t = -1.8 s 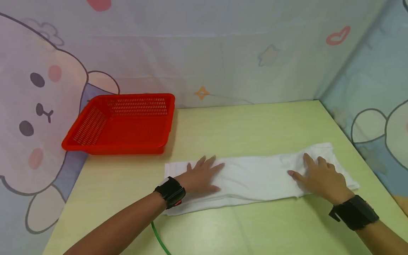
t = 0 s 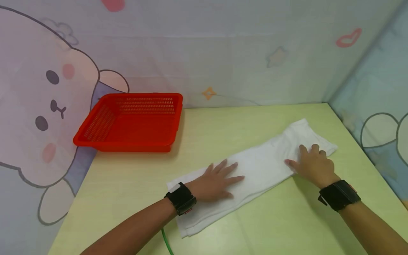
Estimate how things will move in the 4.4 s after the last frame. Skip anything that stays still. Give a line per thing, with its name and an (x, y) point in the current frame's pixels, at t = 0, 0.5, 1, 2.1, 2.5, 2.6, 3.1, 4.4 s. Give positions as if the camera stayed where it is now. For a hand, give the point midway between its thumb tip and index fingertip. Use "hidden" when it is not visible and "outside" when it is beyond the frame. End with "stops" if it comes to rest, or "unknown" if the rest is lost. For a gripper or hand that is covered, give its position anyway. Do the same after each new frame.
white garment: (255, 172) (249, 168) (244, 166) (238, 164) (238, 169) stops
right hand: (285, 155) (267, 144) (249, 138) (227, 134) (227, 134) (228, 134) (238, 150) (255, 217)

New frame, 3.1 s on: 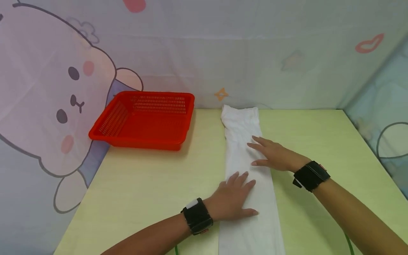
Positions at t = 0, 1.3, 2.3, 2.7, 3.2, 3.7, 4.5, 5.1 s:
white garment: (249, 170) (249, 170) (249, 170) (249, 170) (247, 175) (248, 177) (248, 166) (249, 160)
left hand: (251, 192) (224, 201) outside outside outside (225, 238) (223, 181) (227, 156)
right hand: (247, 153) (263, 222) outside outside outside outside (275, 186) (271, 161)

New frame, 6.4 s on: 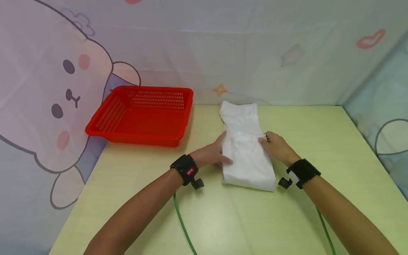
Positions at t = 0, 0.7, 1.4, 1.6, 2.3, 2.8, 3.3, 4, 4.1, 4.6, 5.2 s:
left hand: (227, 144) (231, 175) (227, 174) (226, 173) (224, 171) (231, 181) (230, 183) (224, 176) stops
right hand: (256, 140) (256, 141) (261, 168) (261, 168) (261, 171) (257, 179) (256, 178) (258, 177) (260, 178) (265, 176) (270, 182)

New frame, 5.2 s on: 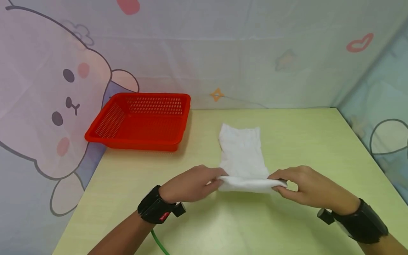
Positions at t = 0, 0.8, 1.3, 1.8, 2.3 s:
white garment: (244, 160) (246, 154) (244, 151) (244, 151) hidden
left hand: (221, 180) (224, 131) (223, 130) (227, 131) unknown
right hand: (267, 183) (262, 136) (255, 128) (253, 129) unknown

